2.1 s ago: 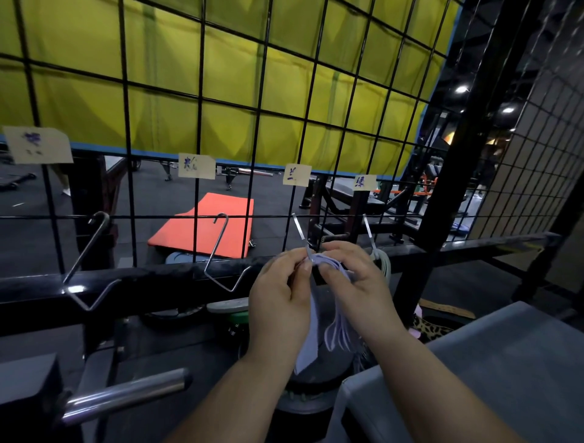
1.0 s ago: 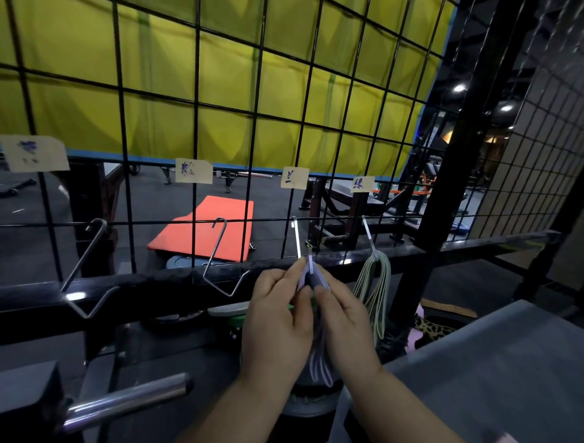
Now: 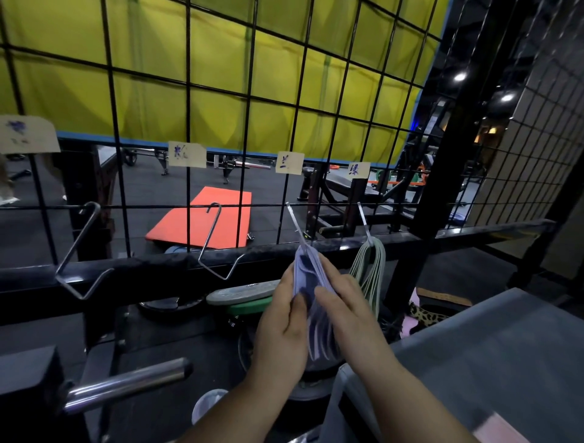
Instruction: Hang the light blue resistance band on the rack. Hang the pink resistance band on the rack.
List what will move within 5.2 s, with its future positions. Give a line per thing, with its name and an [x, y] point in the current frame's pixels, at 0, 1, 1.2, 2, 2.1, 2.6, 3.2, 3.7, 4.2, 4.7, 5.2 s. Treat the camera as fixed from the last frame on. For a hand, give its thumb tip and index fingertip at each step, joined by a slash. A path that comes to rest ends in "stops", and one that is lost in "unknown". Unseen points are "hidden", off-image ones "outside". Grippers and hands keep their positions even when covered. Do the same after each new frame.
light blue resistance band: [313, 297] [306, 299] [307, 304] [304, 290] [302, 290] [301, 298] stops
pink resistance band: [498, 430] [498, 430] [498, 430] [498, 430] [498, 430] [498, 430] [498, 430] [498, 430] outside outside [577, 432]
left hand: [301, 293]/[304, 258] [314, 268]/[305, 275] [307, 262]/[295, 283] [307, 324]/[285, 301] [302, 327]/[285, 303] [301, 338]/[290, 330] [323, 361]/[318, 356] [423, 400]/[414, 389] [467, 441]/[458, 434] [457, 416]/[457, 415] [433, 331]/[444, 340]
right hand: [320, 289]/[316, 249] [308, 283]/[314, 305] [311, 286]/[309, 300] [306, 325]/[291, 315] [303, 330]/[288, 317] [304, 335]/[289, 333] [347, 356]/[330, 358] [462, 398]/[452, 394] outside outside/[475, 428] [443, 366]/[459, 351]

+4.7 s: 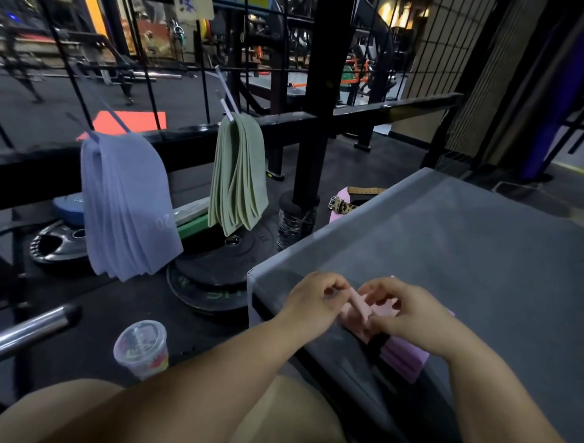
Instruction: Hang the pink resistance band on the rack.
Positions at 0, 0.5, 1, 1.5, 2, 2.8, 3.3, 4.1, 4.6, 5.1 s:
pink resistance band: [361, 309] [229, 271] hidden hidden outside outside outside outside outside outside
left hand: [347, 288]/[349, 287] [299, 211]/[307, 217] [111, 167]/[108, 200] outside outside outside outside outside outside outside
right hand: [364, 323]/[359, 293] [299, 244]/[322, 225] [97, 200]/[155, 195] outside outside outside outside outside outside outside

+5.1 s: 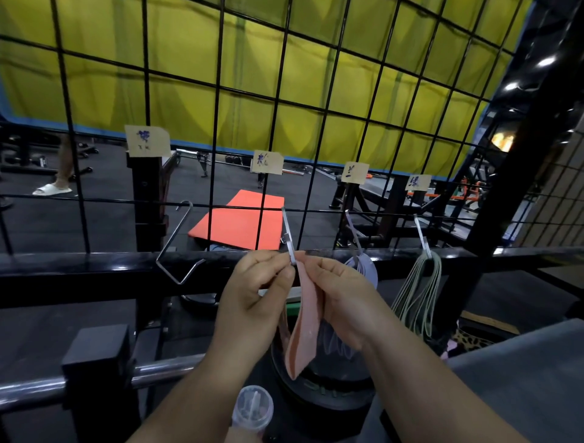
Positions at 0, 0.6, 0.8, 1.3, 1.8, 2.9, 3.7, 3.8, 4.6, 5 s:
pink resistance band: [305, 315] [297, 320] [296, 320] [298, 330] [286, 320] [283, 316] [272, 307] stops
left hand: [294, 266]/[305, 255] [279, 276]/[299, 255] [288, 276]/[302, 263] [284, 269]/[292, 269] [283, 304]/[283, 307] [289, 352]/[290, 357] [305, 381]/[314, 399] [316, 381]/[322, 404] outside/[481, 432] outside
right hand: [304, 263]/[286, 263] [305, 267]/[288, 278] [300, 265]/[286, 278] [295, 279]/[289, 300] [294, 313]/[282, 322] [293, 357]/[287, 381] [319, 368]/[321, 404] [329, 370]/[331, 408] [510, 425]/outside outside

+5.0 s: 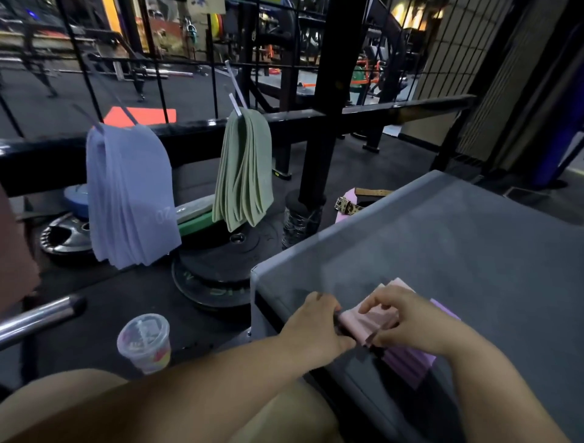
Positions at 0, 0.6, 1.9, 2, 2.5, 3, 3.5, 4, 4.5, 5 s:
pink resistance band: [372, 316] [354, 283] hidden hidden hidden hidden outside outside outside outside
left hand: [355, 337]/[340, 306] [349, 276]/[349, 262] [20, 246]/[17, 260] [2, 236]/outside outside outside outside outside outside outside
right hand: [371, 343]/[359, 313] [351, 300]/[357, 266] [3, 207]/[47, 188] outside outside outside outside outside outside outside

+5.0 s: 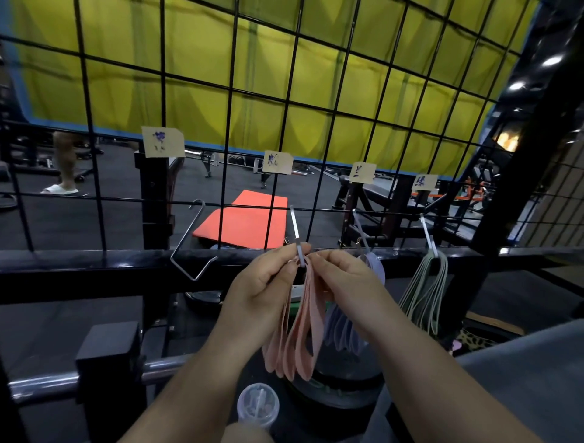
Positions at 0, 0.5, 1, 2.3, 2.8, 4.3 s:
pink resistance band: [294, 329] [294, 329] [297, 330] [291, 293] [286, 301] [289, 312]
pink resistance band: [310, 311] [312, 312] [307, 320] [295, 290] [291, 299] [297, 312]
left hand: [293, 260]/[312, 242] [294, 272]/[307, 247] [307, 269]/[306, 260] [300, 307]/[275, 267] [292, 327]/[277, 300] [293, 364]/[294, 374]
right hand: [309, 254]/[298, 260] [309, 266]/[298, 274] [305, 263]/[292, 281] [302, 304]/[283, 299] [296, 315]/[280, 312] [307, 353]/[308, 378]

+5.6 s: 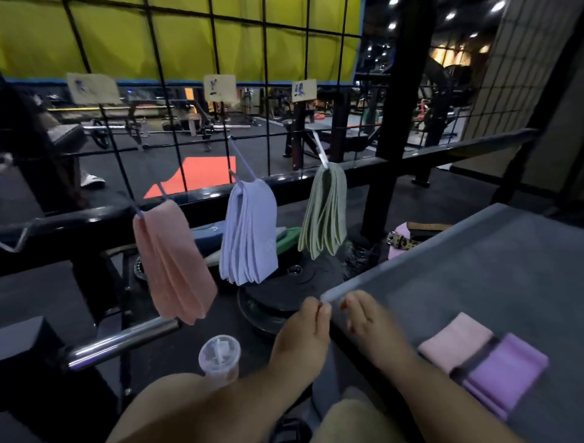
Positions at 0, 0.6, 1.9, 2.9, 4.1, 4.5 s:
pink resistance band: [455, 342] [455, 342] [353, 309] [215, 282] [111, 193] [110, 187]
left hand: [327, 302]/[323, 319] [424, 347]/[415, 328] [352, 254]/[343, 264] [220, 255]/[219, 260] [102, 199]/[105, 194] [94, 194]/[94, 190]
right hand: [348, 300]/[339, 315] [455, 353]/[445, 344] [358, 277]/[367, 268] [226, 260]/[234, 251] [113, 187]/[89, 169] [117, 183]/[103, 168]

